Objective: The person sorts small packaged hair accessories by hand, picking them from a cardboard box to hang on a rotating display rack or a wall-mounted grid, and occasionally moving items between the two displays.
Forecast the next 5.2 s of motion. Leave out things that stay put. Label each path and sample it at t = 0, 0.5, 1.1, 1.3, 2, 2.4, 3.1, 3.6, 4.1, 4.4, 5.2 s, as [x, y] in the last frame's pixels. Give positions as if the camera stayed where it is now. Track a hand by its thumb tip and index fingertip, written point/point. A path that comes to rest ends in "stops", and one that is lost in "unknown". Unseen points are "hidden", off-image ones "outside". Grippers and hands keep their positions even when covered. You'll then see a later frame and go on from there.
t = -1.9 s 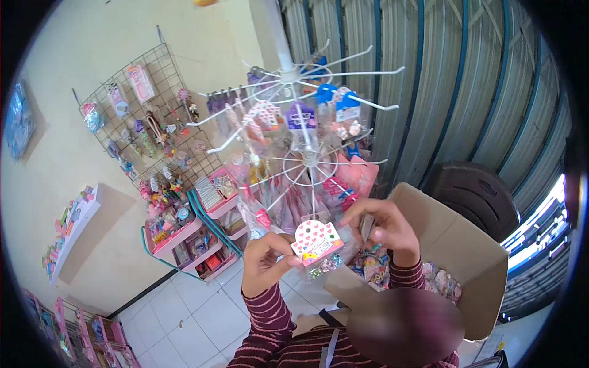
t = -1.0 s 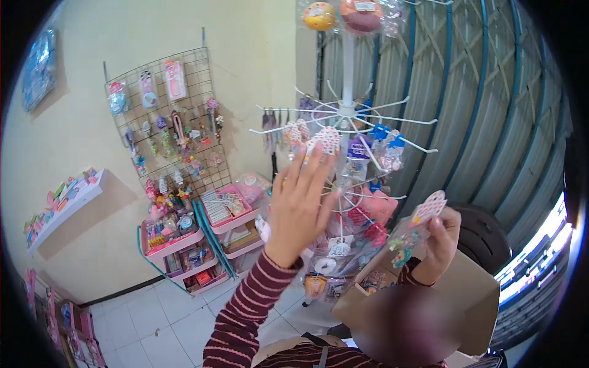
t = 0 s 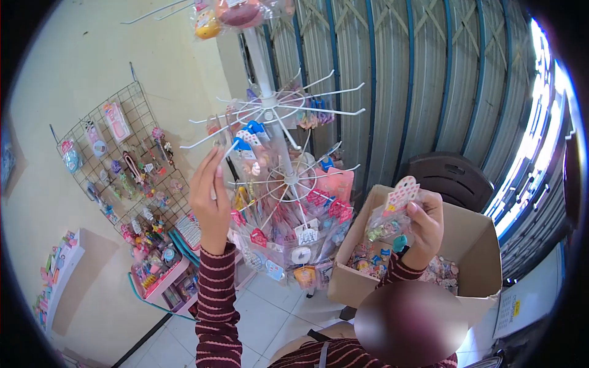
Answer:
accessory packet with heart-patterned card: [393, 212] [308, 179] [290, 157] [285, 140] hidden hidden hidden hidden hidden hidden hidden
blue charm keychain with white tag: [400, 241] [365, 199] [327, 158] [316, 147] [212, 263] [180, 257] [147, 248] [142, 239] [142, 235] hidden hidden
left hand: [221, 169]/[222, 153] [210, 167]/[213, 153] [219, 173]/[218, 154] [222, 181]/[215, 158] [210, 280]/[231, 275] [178, 264]/[185, 263] [152, 256]/[155, 255] [145, 245]/[149, 247] [149, 251]/[149, 246] [161, 259]/[164, 255] [325, 333]/[337, 325]
right hand: [409, 204]/[409, 198] [325, 178]/[321, 180] [304, 158]/[305, 161] [299, 137]/[308, 136] [199, 243]/[195, 229] [179, 250]/[175, 239] [143, 241]/[144, 241] [139, 233]/[142, 233] [138, 228]/[140, 226] [162, 256]/[162, 253] [349, 349]/[351, 346]

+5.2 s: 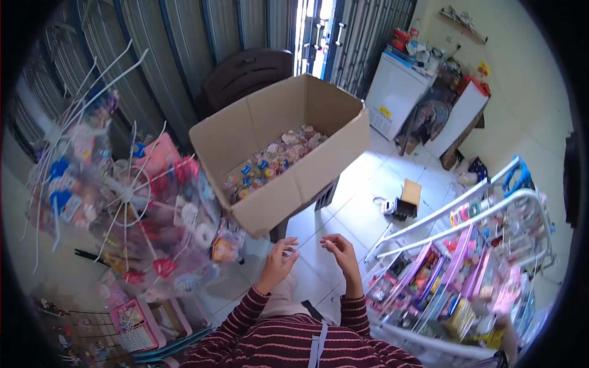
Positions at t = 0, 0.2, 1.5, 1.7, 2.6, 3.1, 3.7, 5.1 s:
yellow-pink toy packet with purple header: hidden hidden hidden hidden [235, 121] [232, 115] [223, 114] [278, 146]
pink cord strap with yellow flower: hidden hidden hidden hidden hidden hidden [287, 81] outside
dark braided cord strap: hidden hidden hidden hidden hidden hidden [286, 90] [253, 117]
left hand: [298, 255]/[295, 240] [299, 215]/[299, 203] [272, 173]/[261, 172] [274, 173]/[261, 173] [240, 122]/[231, 125] [236, 115]/[226, 118] [229, 113]/[218, 119] [269, 153]/[271, 154]
right hand: [326, 241]/[322, 238] [329, 199]/[325, 199] [293, 168]/[291, 170] [295, 165]/[292, 166] [304, 162]/[303, 161] [283, 131]/[280, 132] [285, 70]/[283, 71] outside

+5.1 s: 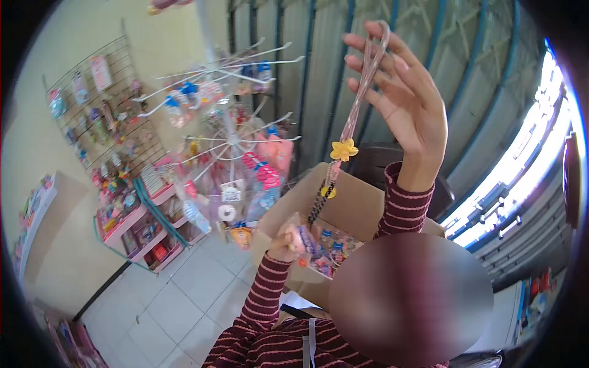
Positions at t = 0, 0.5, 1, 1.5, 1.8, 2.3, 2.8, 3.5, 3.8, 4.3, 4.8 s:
yellow-pink toy packet with purple header: [302, 240] [176, 266] [120, 245] [102, 196] [96, 193] [98, 179] [106, 173] [91, 191] [95, 190] [107, 170] [148, 183]
pink cord strap with yellow flower: [354, 115] [67, 209] [80, 164] [106, 119] [106, 120] [106, 118] [106, 118] hidden hidden hidden hidden
dark braided cord strap: [318, 204] [160, 240] hidden hidden hidden hidden [108, 165] [105, 118] [107, 115] [102, 111] hidden
left hand: [286, 234]/[295, 237] [180, 271]/[182, 260] [119, 250]/[125, 247] [101, 200]/[103, 201] [95, 198]/[98, 199] [94, 184]/[98, 181] [102, 177]/[107, 175] [89, 198]/[92, 195] [94, 196]/[97, 195] [104, 176]/[108, 174] [157, 201]/[163, 192]
right hand: [400, 60]/[368, 31] [44, 182]/[36, 149] [74, 138]/[71, 130] [104, 111]/[104, 107] [103, 108]/[104, 106] [109, 118]/[111, 114] [108, 161]/[107, 167] [104, 110]/[103, 115] [107, 113]/[110, 112] [113, 148]/[119, 135] [142, 184]/[149, 183]

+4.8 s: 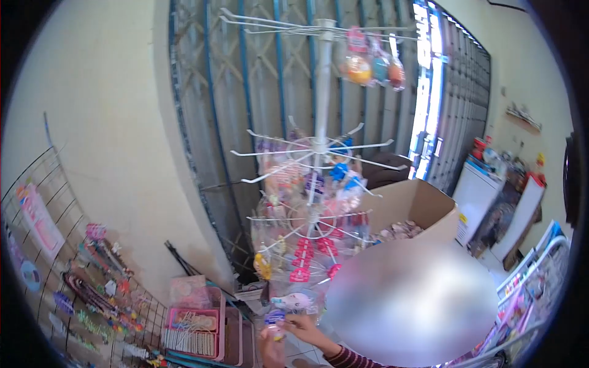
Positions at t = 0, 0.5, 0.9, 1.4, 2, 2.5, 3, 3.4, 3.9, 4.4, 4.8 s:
yellow-pink toy packet with purple header: [274, 325] [410, 301] [455, 136] [432, 58] [393, 63] stops
pale pink loop strap with red charm: hidden hidden hidden hidden hidden hidden hidden hidden hidden [389, 214] [383, 196]
left hand: [278, 337]/[273, 325] [352, 337]/[350, 326] [424, 260]/[421, 248] [430, 48]/[428, 21] [462, 110]/[448, 74] [412, 200]/[408, 194] [390, 195]/[388, 192] [389, 243]/[387, 239] [389, 246]/[386, 243] [390, 214]/[387, 216] [384, 196]/[383, 198]
right hand: [279, 329]/[277, 323] [417, 294]/[408, 291] [456, 120]/[440, 124] [427, 40]/[408, 45] [432, 113]/[421, 113] [434, 183]/[433, 184] [401, 211]/[398, 211] [391, 236]/[387, 237] [396, 234]/[392, 233] [390, 238]/[388, 238] [385, 240]/[384, 240]

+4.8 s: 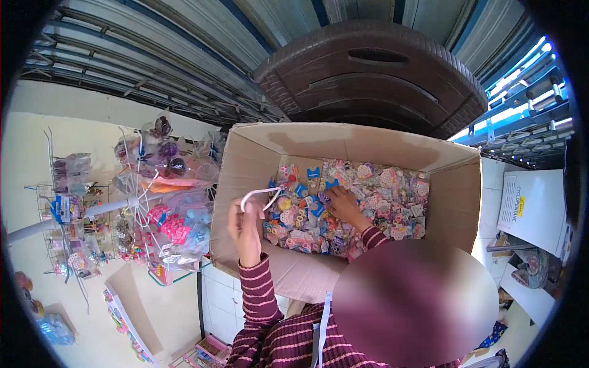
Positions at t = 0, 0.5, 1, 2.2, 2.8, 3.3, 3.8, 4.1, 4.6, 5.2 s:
pale pink loop strap with red charm: [260, 198] [249, 211] [236, 226] [150, 336] [149, 330] [152, 330] [153, 330] [153, 331] [153, 328] [150, 320]
left hand: [251, 204]/[255, 201] [241, 208]/[248, 205] [228, 226]/[237, 218] [142, 335]/[146, 332] [141, 330]/[145, 327] [143, 328]/[148, 327] [145, 329]/[149, 327] [144, 330]/[150, 328] [144, 327]/[149, 324] [144, 320]/[147, 317]
right hand: [328, 204]/[332, 199] [341, 211]/[345, 202] [324, 207]/[328, 203] unknown

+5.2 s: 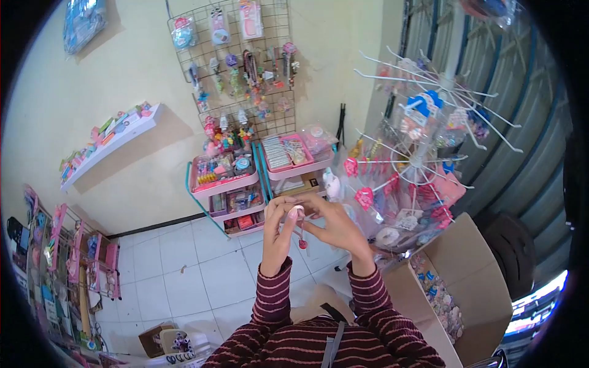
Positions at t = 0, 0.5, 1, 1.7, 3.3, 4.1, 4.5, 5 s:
pale pink loop strap with red charm: [299, 224] [246, 175] [256, 96] [253, 66] [249, 63] hidden hidden hidden
left hand: [293, 212]/[300, 215] [226, 167]/[229, 161] [230, 121]/[230, 119] [241, 82]/[239, 76] [237, 75]/[243, 71] unknown
right hand: [301, 224]/[300, 202] [258, 179]/[257, 187] [265, 104]/[261, 108] [257, 74]/[254, 77] [249, 77]/[257, 66] unknown

